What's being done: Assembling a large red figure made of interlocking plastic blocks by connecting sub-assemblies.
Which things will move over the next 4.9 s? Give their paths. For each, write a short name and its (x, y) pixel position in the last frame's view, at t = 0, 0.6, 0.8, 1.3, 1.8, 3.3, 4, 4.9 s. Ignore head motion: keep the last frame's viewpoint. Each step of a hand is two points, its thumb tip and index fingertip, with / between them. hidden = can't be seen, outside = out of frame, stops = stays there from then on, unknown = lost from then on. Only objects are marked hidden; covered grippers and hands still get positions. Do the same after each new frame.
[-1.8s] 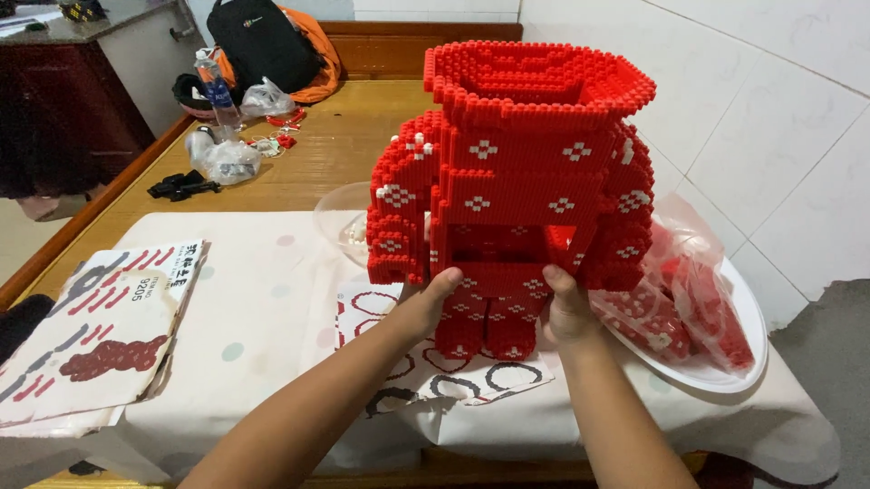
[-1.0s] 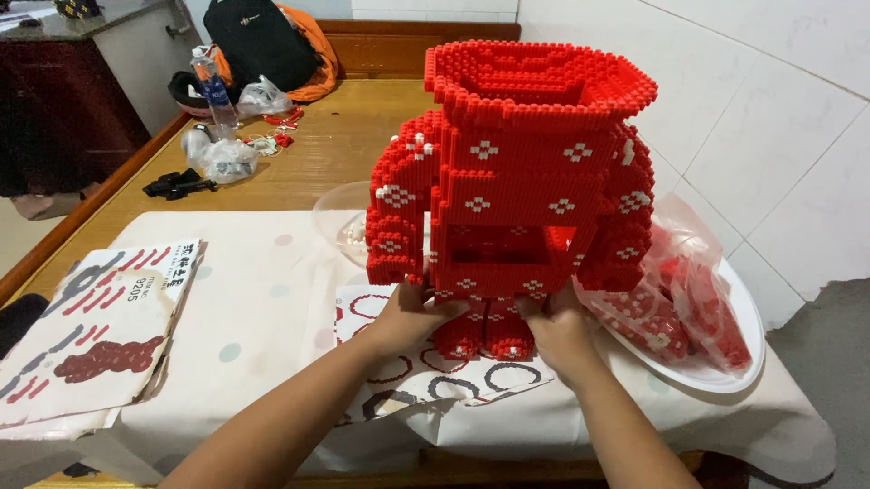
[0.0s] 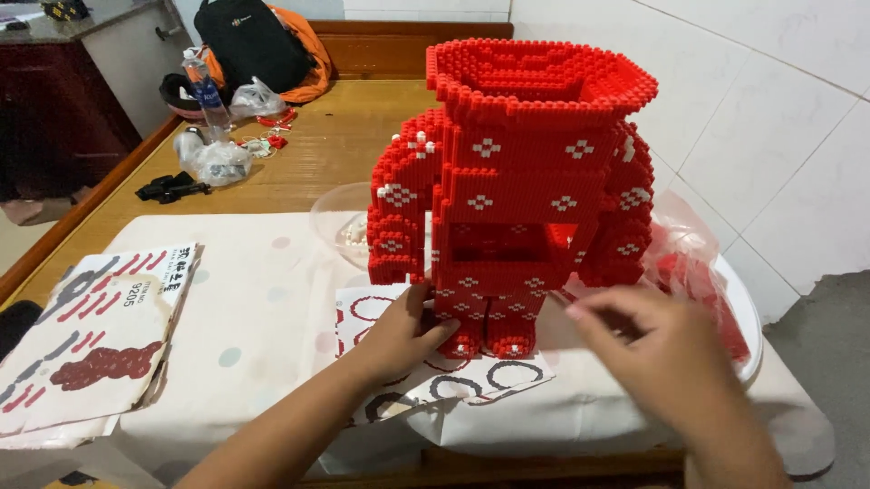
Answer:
red block figure body with white flower pattern: (507, 217) (511, 214) (509, 214) (510, 214) (508, 214) (510, 219) (510, 219) (513, 194)
red block ring sub-assembly: (540, 79) (540, 79) (539, 81) (540, 81) (541, 80) (533, 77) (529, 74) (536, 36)
left hand: (454, 321)/(447, 294) (453, 321)/(443, 302) (452, 322)/(452, 295) (454, 322)/(444, 302) (452, 322)/(448, 293) (412, 102)/(455, 52) (446, 381)/(438, 339) (462, 282)/(449, 260)
right hand: (578, 318)/(575, 306) (606, 135)/(608, 40) (603, 133)/(594, 100) (609, 125)/(591, 106) (669, 177)/(702, 92) (753, 91)/(637, 65) (545, 357)/(550, 330) (535, 273)/(540, 245)

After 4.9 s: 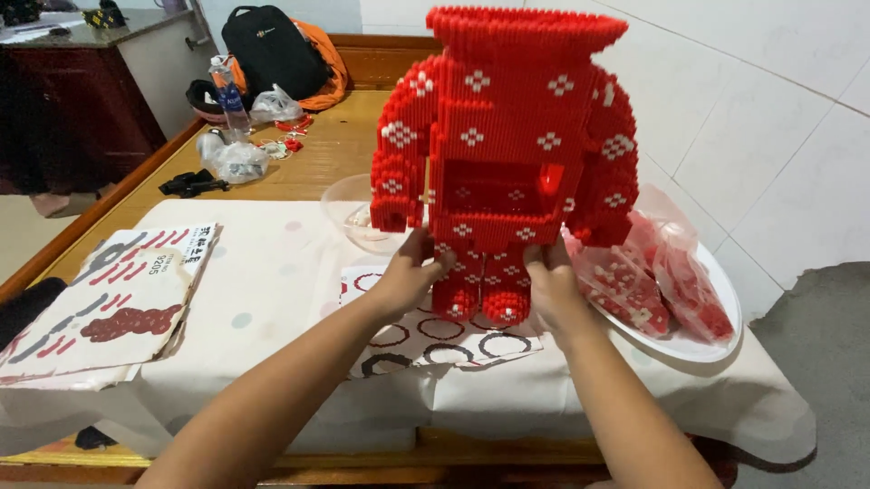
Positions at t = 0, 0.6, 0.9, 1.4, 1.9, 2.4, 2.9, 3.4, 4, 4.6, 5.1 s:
red block figure body with white flower pattern: (500, 166) (510, 156) (504, 186) (502, 193) (503, 192) (503, 191) (503, 191) (502, 193) (501, 195) (388, 136) (280, 170)
red block ring sub-assembly: (525, 30) (545, 14) (536, 52) (530, 67) (538, 69) (540, 71) (624, 52) (727, 268) (665, 355) (570, 340) (501, 301)
left hand: (456, 255)/(445, 238) (456, 250)/(447, 230) (459, 270)/(453, 247) (457, 277)/(450, 251) (453, 271)/(455, 260) (453, 272)/(458, 265) (451, 272)/(458, 264) (473, 288)/(478, 262) (475, 272)/(476, 243) (386, 239)/(386, 203) (292, 257)/(287, 228)
right hand: (524, 249)/(530, 225) (531, 251)/(532, 229) (532, 266)/(530, 247) (531, 285)/(528, 276) (504, 342)/(542, 284) (599, 113)/(570, 76) (668, 74)/(678, 47) (790, 306)/(772, 289) (706, 422)/(699, 377) (619, 368)/(600, 354) (555, 339)/(522, 312)

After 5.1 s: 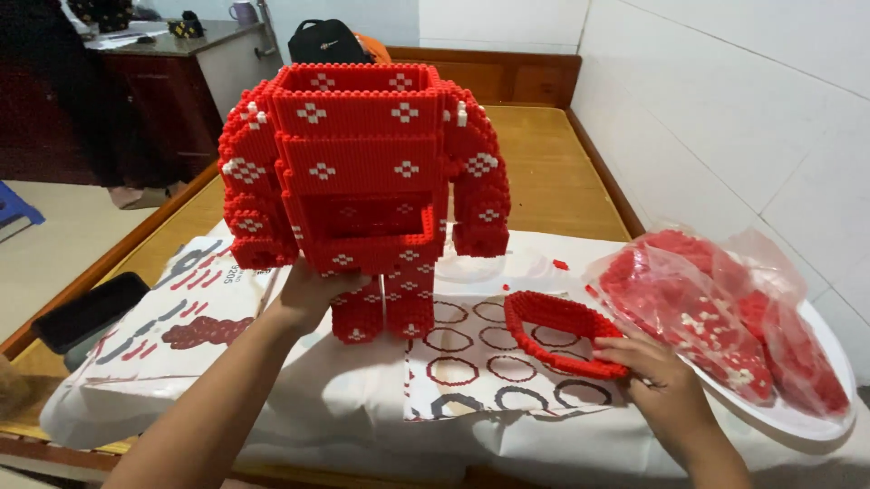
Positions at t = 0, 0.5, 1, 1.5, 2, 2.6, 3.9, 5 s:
red block figure body with white flower pattern: (364, 190) (337, 179) (338, 172) (312, 165) (309, 170) (308, 168) (328, 211) (328, 211)
red block ring sub-assembly: (567, 334) (564, 339) (564, 341) (566, 344) (564, 344) (559, 345) (553, 354) (559, 355)
instruction sheet with ring diagrams: (508, 355) (508, 355) (508, 355) (508, 355) (508, 355) (508, 355) (490, 358) (471, 349)
left hand: (367, 277)/(362, 246) (336, 258)/(331, 221) (330, 249)/(328, 217) (305, 249)/(304, 222) (308, 251)/(308, 228) (304, 267)/(292, 256) (472, 344)/(491, 305) (448, 334)/(472, 305)
right hand: (632, 386)/(597, 353) (626, 380)/(592, 359) (625, 379)/(593, 358) (619, 380)/(592, 358) (622, 378)/(592, 361) (614, 380)/(590, 362) (564, 354)/(576, 344) (524, 300)/(521, 302)

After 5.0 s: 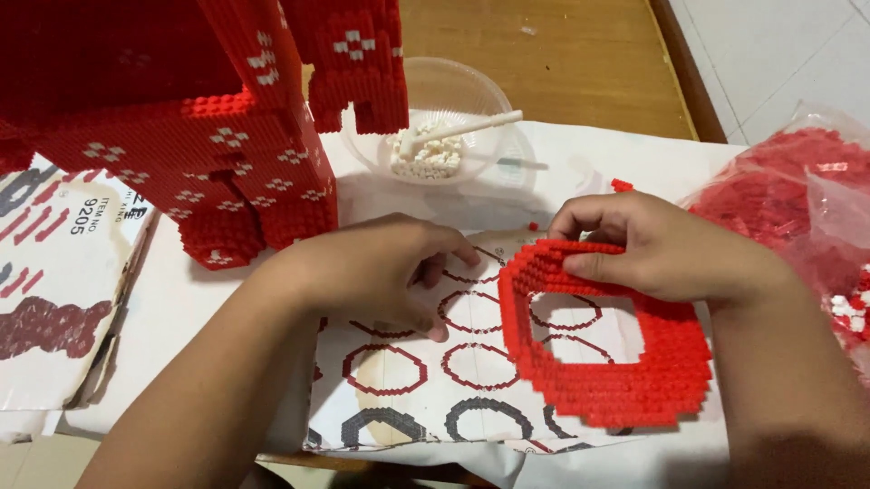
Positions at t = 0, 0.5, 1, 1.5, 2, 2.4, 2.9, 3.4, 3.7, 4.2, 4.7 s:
red block ring sub-assembly: (604, 333) (601, 334) (597, 338) (601, 348) (610, 347) (611, 350) (607, 345) (601, 333) (605, 335) (617, 360) (584, 356)
instruction sheet with ring diagrams: (473, 340) (471, 346) (466, 345) (455, 344) (469, 347) (472, 352) (471, 352) (462, 343) (457, 348) (509, 344) (502, 344)
left hand: (435, 335)/(475, 270) (459, 301)/(477, 279) (430, 371)/(456, 307) (470, 330)/(473, 290) (445, 297)/(434, 247) (442, 308)/(422, 242) (431, 327)/(420, 261) (439, 282)/(456, 227) (471, 246)/(443, 255) (468, 352)/(470, 321) (534, 403)/(508, 368)
right hand: (563, 263)/(556, 263) (561, 271)/(551, 269) (560, 276)/(553, 271) (558, 285)/(556, 286) (567, 283)/(564, 292) (568, 285)/(570, 295) (568, 279)/(567, 285) (566, 279)/(565, 275) (569, 278)/(563, 270) (570, 296)/(566, 296) (541, 300)/(529, 290)

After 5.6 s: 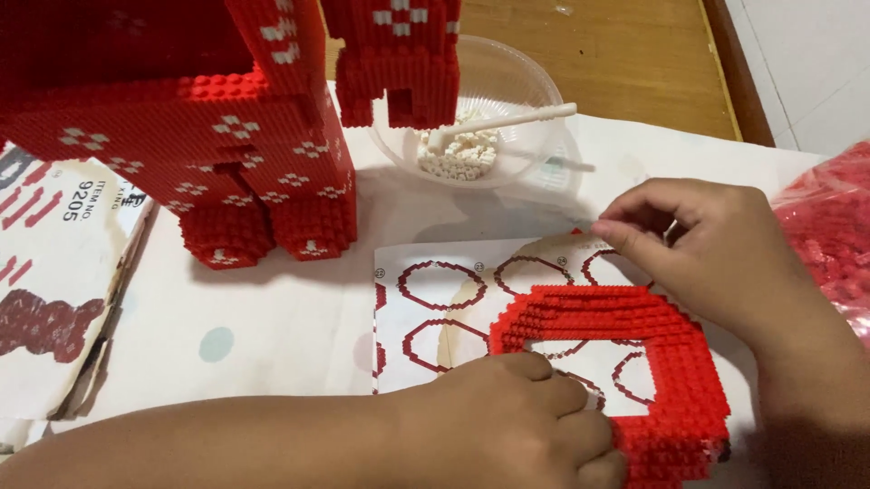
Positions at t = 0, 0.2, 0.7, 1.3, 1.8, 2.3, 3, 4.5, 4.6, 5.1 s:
red block ring sub-assembly: (608, 383) (609, 385) (587, 375) (650, 373) (393, 304) (275, 308) (231, 315) (264, 281) stops
instruction sheet with ring diagrams: (544, 353) (547, 354) (531, 353) (572, 344) (550, 323) (552, 336) (553, 359) (516, 327) (512, 325) (516, 318)
left hand: (607, 449)/(581, 459) (600, 452)/(584, 459) (593, 443)/(591, 446) outside/(669, 444) (425, 433)/(452, 402) (273, 428)/(315, 376) (291, 454)/(298, 352) (592, 363)/(600, 331) (597, 361)/(605, 331) outside
right hand: (604, 232)/(607, 232) (615, 226)/(606, 222) (601, 228)/(593, 220) (606, 225)/(589, 219) (612, 201)/(599, 182) (627, 201)/(591, 193) (607, 205)/(607, 172) outside outside outside

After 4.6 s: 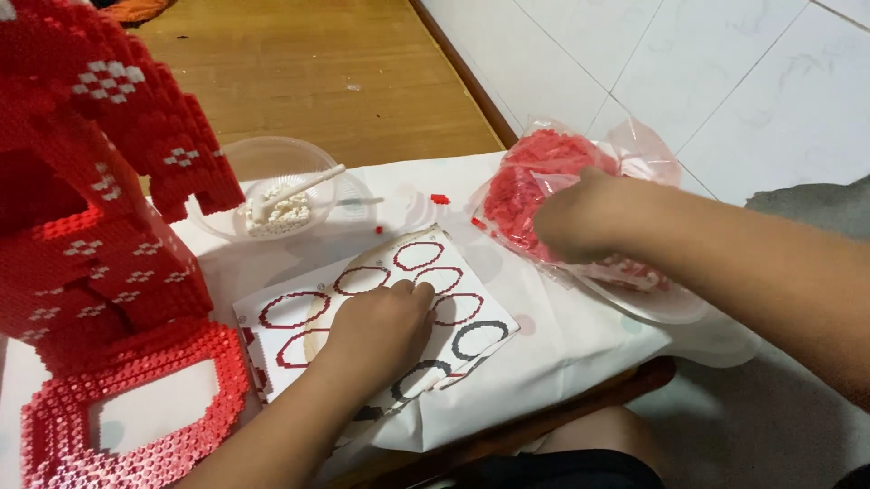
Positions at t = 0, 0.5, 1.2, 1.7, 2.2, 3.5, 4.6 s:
left hand: (418, 320)/(421, 302) (556, 253)/(599, 242) (590, 299)/(631, 264) (591, 292)/(632, 255) (602, 277)/(593, 276) (576, 265)/(588, 270) (535, 219)/(544, 206)
right hand: (556, 251)/(548, 254) (677, 304)/(674, 284) (652, 288)/(646, 278) (648, 291)/(647, 283) (646, 288)/(646, 281) (649, 292)/(645, 280) (651, 294)/(647, 284)

